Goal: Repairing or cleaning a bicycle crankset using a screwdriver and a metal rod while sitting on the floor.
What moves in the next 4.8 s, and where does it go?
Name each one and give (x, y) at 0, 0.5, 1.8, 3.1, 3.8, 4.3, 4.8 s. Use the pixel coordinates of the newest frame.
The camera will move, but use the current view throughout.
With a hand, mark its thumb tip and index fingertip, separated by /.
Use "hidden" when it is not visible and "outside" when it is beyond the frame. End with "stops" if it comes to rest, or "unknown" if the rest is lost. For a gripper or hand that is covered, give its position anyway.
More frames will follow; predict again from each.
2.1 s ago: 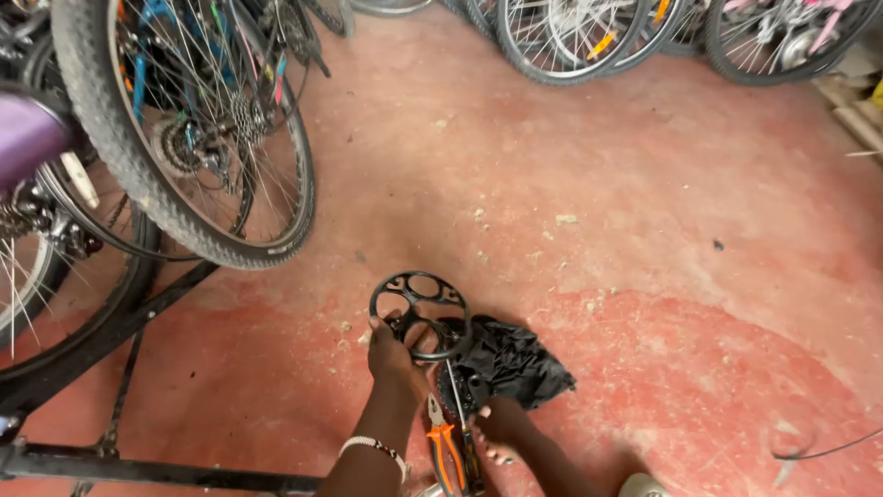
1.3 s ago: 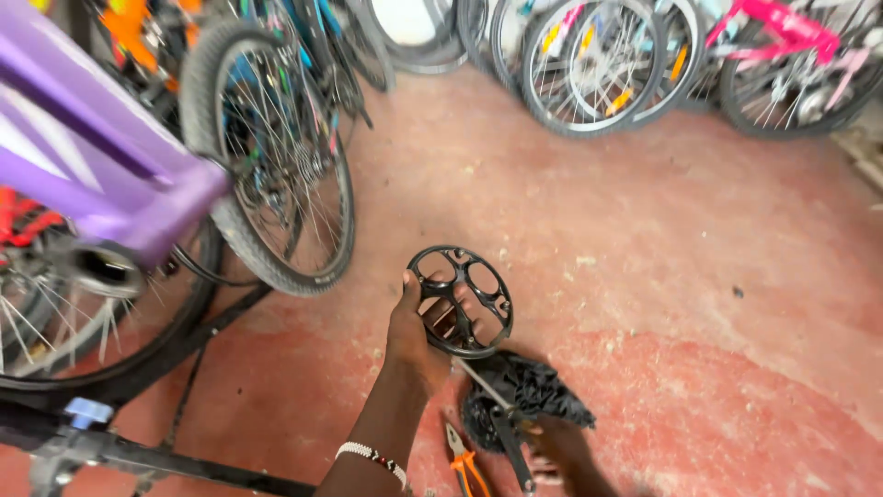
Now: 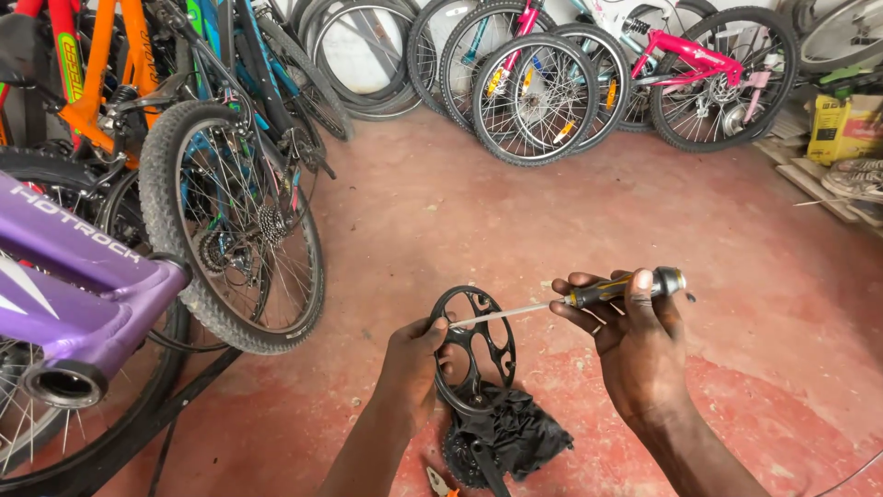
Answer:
black round chainring guard: (473, 348) (471, 352) (446, 329) (448, 328) (455, 320) (449, 307) (445, 305)
black and yellow screwdriver: (568, 300) (572, 298) (543, 315) (515, 314) (528, 309) (511, 321) (507, 324)
left hand: (443, 322)/(457, 319) (445, 325)/(458, 321) (431, 315)/(442, 318) (384, 305)/(413, 313) (381, 310)/(407, 315) (359, 308)/(392, 317) (365, 319)/(388, 322)
right hand: (648, 274)/(618, 280) (643, 274)/(623, 278) (590, 307)/(617, 326) (547, 283)/(564, 293) (591, 283)/(589, 276) (563, 298)/(568, 280) (497, 329)/(488, 319)

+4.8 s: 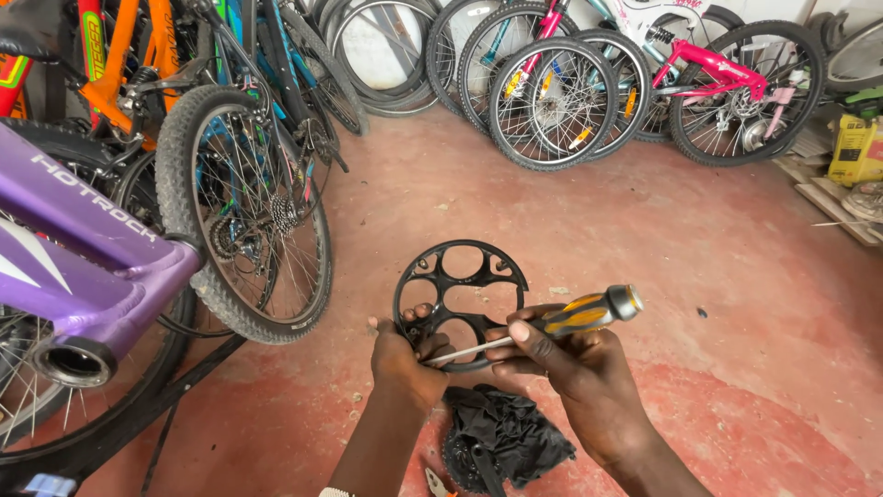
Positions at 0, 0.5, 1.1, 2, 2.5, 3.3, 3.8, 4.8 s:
black round chainring guard: (461, 305) (475, 314) (509, 316) (477, 338) (484, 350) (474, 347) (459, 337) (458, 319)
black and yellow screwdriver: (531, 330) (587, 362) (591, 355) (598, 294) (568, 287) (566, 297) (549, 293) (543, 311)
left hand: (378, 315)/(402, 320) (382, 306)/(415, 317) (411, 321)/(449, 333) (432, 305)/(441, 308) (445, 305)/(472, 332) (443, 309)/(461, 320) (427, 290)/(434, 297) (417, 283)/(447, 308)
right hand: (521, 334)/(511, 324) (581, 307)/(556, 313) (569, 311)/(559, 313) (632, 260)/(624, 271) (603, 272)/(598, 274) (572, 281)/(600, 276) (607, 254)/(604, 284) (591, 292)/(590, 307)

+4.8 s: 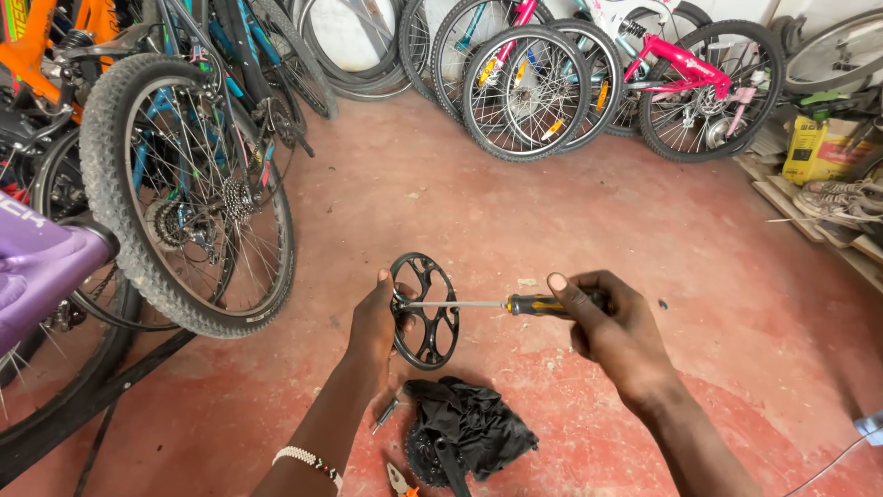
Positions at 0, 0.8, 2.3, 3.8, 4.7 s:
black round chainring guard: (424, 311) (424, 307) (420, 294) (447, 307) (470, 301)
black and yellow screwdriver: (510, 304) (509, 306) (505, 296) (493, 307) (564, 276)
left hand: (380, 272)/(412, 299) (376, 271)/(410, 291) (380, 252)/(412, 269) (370, 289)/(408, 309) (391, 281)/(432, 301)
right hand: (560, 285)/(559, 300) (556, 295)/(555, 299) (541, 294)/(554, 295) (509, 285)/(512, 289) (611, 249)/(604, 262)

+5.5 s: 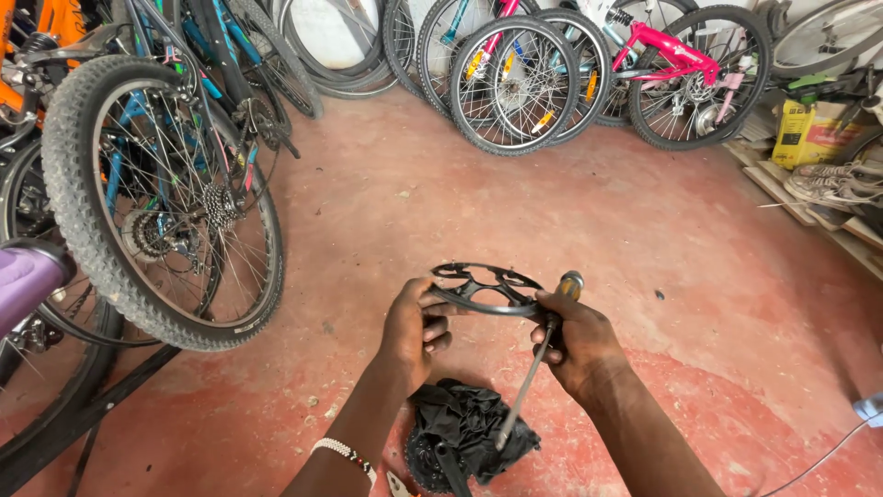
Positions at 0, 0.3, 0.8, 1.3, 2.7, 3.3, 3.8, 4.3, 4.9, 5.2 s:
black round chainring guard: (488, 289) (474, 298) (445, 313) (442, 321) (434, 339) (430, 335) stops
black and yellow screwdriver: (544, 345) (547, 349) (557, 286) (549, 272) (514, 272) (508, 276) (505, 271) (506, 277) (507, 274) (511, 280)
left hand: (424, 277)/(451, 298) (392, 243)/(445, 278) (408, 260)/(439, 276) (413, 268)/(435, 289) (406, 284)/(427, 303) (401, 283)/(427, 299) (400, 282)/(422, 292) (396, 282)/(417, 289) stops
right hand: (544, 288)/(541, 302) (530, 297)/(540, 301) (601, 255)/(589, 273) (600, 248)/(583, 261) (575, 241)/(599, 229) (596, 250)/(585, 228) (599, 242)/(594, 224) (582, 241)/(584, 231) (575, 247)/(583, 239) (574, 249)/(581, 235)

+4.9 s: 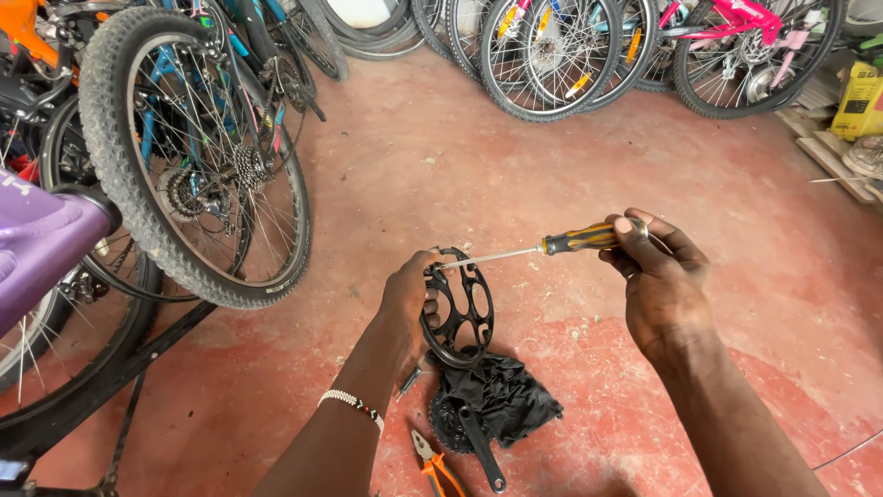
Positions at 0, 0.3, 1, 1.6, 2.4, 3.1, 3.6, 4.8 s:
black round chainring guard: (458, 308) (459, 306) (455, 301) (448, 290) (461, 260) (464, 253) (487, 263) (507, 301)
black and yellow screwdriver: (545, 247) (550, 254) (551, 264) (556, 258) (521, 274) (553, 248) (561, 240) (581, 239)
left hand: (425, 253)/(447, 261) (431, 250)/(442, 258) (435, 251)/(448, 269) (434, 243)/(450, 264) (391, 243)/(430, 246) (391, 239)/(417, 251) (418, 240)/(455, 250) (460, 264)/(436, 304)
right hand: (623, 220)/(630, 213) (621, 222)/(628, 208) (604, 255)/(605, 248) (623, 256)/(615, 240) (573, 272)/(578, 242) (621, 230)/(612, 239) (567, 275)/(561, 251) (558, 268)/(552, 278)

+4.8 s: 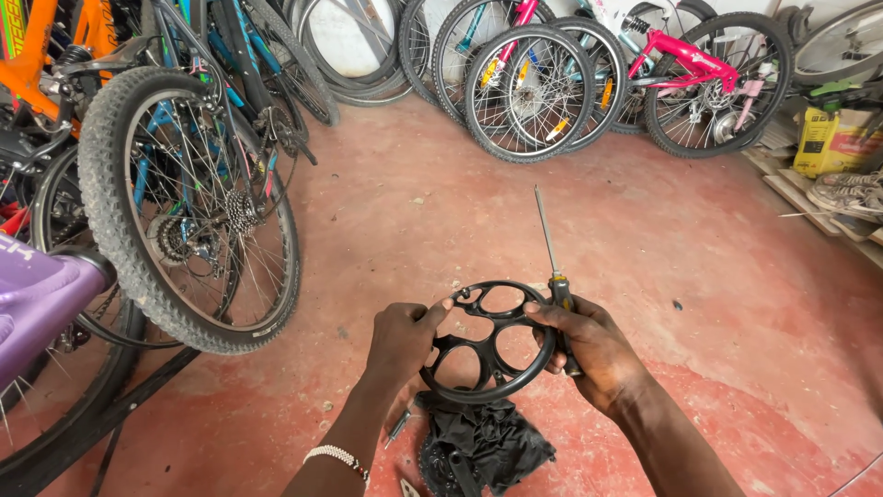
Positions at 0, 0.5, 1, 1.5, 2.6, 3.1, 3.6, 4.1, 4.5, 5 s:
black round chainring guard: (490, 341) (508, 337) (485, 349) (450, 334) (441, 338) (432, 351) (427, 348) stops
black and yellow screwdriver: (557, 280) (576, 277) (554, 289) (540, 285) (527, 292) (528, 299) (522, 306) (524, 311) (529, 310) (524, 317)
left hand: (444, 305)/(421, 345) (454, 323)/(454, 337) (421, 277)/(447, 316) (408, 289)/(423, 311) (417, 294)/(416, 296) (422, 304)/(426, 304) (409, 291)/(414, 334) (412, 291)/(415, 334) (414, 292)/(426, 319) (409, 292)/(419, 327)
right hand: (537, 308)/(532, 318) (552, 301)/(549, 309) (539, 311)/(528, 315) (548, 304)/(556, 297) (568, 273)/(586, 286) (564, 267)/(581, 284) (573, 281)/(577, 299) (581, 286)/(583, 317) (564, 304)/(574, 291) (562, 318)/(571, 294)

